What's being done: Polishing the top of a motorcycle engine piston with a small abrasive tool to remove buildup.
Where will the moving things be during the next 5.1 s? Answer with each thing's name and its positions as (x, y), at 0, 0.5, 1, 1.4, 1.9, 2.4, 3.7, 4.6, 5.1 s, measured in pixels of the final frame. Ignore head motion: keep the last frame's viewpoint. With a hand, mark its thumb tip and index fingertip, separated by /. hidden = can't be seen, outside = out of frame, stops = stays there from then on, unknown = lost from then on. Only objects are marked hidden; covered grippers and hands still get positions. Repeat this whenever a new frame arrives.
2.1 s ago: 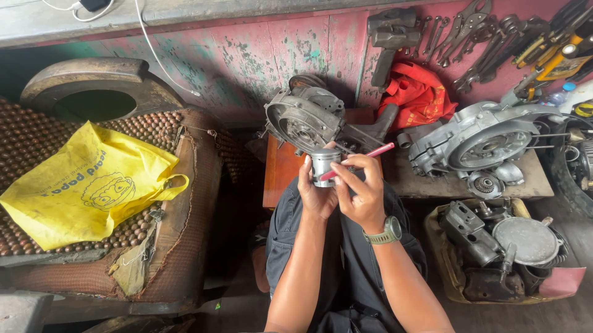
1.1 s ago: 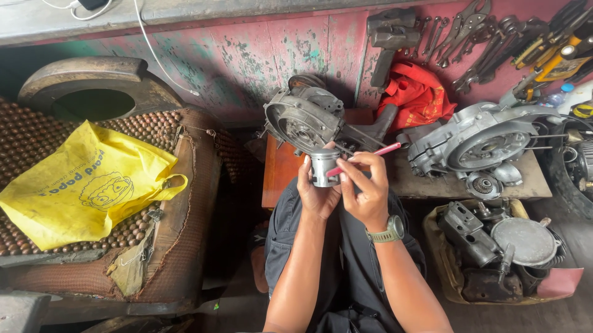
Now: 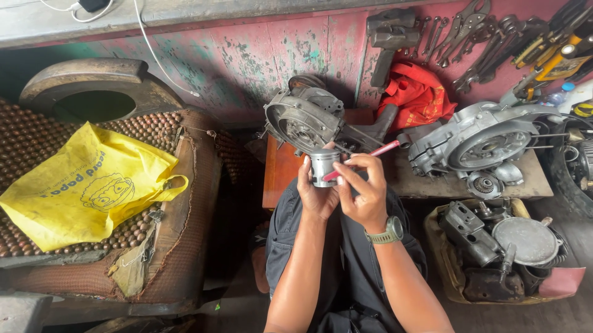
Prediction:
left hand: (305, 159)/(331, 141) (304, 159)/(330, 142) (306, 159)/(332, 141) (306, 159)/(332, 141) (309, 161)/(333, 139) (316, 169)/(334, 141) (321, 168)/(335, 140) (313, 161)/(333, 139) (313, 160)/(335, 140)
right hand: (342, 173)/(335, 163) (340, 174)/(333, 164) (351, 169)/(343, 159) (347, 172)/(341, 161) (341, 175)/(335, 164) (351, 171)/(347, 160) (354, 166)/(349, 154) (350, 168)/(347, 157) (348, 170)/(345, 158)

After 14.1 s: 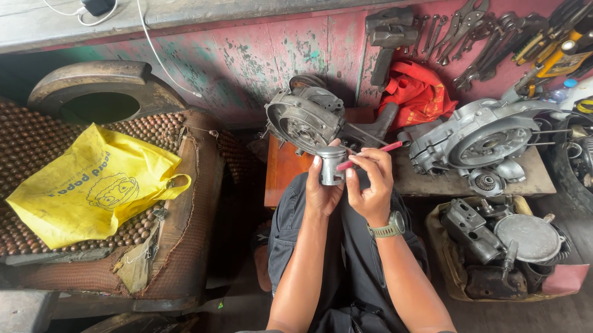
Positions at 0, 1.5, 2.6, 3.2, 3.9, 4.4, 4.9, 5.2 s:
silver metal piston: (333, 166) (337, 137) (333, 84) (327, 83) (327, 86) (327, 88) stops
slim red abrasive tool: (370, 156) (385, 115) (369, 60) (365, 55) (365, 53) (356, 66) (354, 58) (351, 60)
left hand: (316, 157)/(336, 138) (328, 125)/(338, 102) (317, 71)/(334, 54) (299, 61)/(334, 54) (297, 63)/(333, 58) (297, 63)/(336, 60) (293, 62)/(333, 58) (290, 63)/(329, 57)
right hand: (351, 166)/(351, 157) (360, 144)/(358, 130) (366, 70)/(358, 61) (356, 71)/(348, 64) (354, 70)/(347, 62) (345, 80)/(338, 74) (346, 71)/(341, 66) (342, 73)/(335, 66)

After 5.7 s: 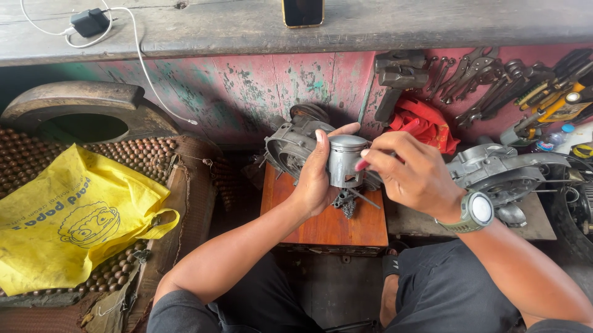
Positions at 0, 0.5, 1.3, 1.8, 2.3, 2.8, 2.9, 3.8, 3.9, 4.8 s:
slim red abrasive tool: (383, 149) (393, 139) (395, 140) (389, 145) (396, 140) (388, 149) (395, 142) (395, 143) (389, 151) (395, 144)
right hand: (370, 159)/(361, 153) (373, 155)/(366, 150) (373, 156)/(364, 152) (369, 164)/(358, 160) (373, 158)/(363, 153) (368, 168)/(359, 165) (373, 160)/(365, 154) (373, 163)/(363, 157) (368, 170)/(356, 164) (373, 162)/(363, 156)

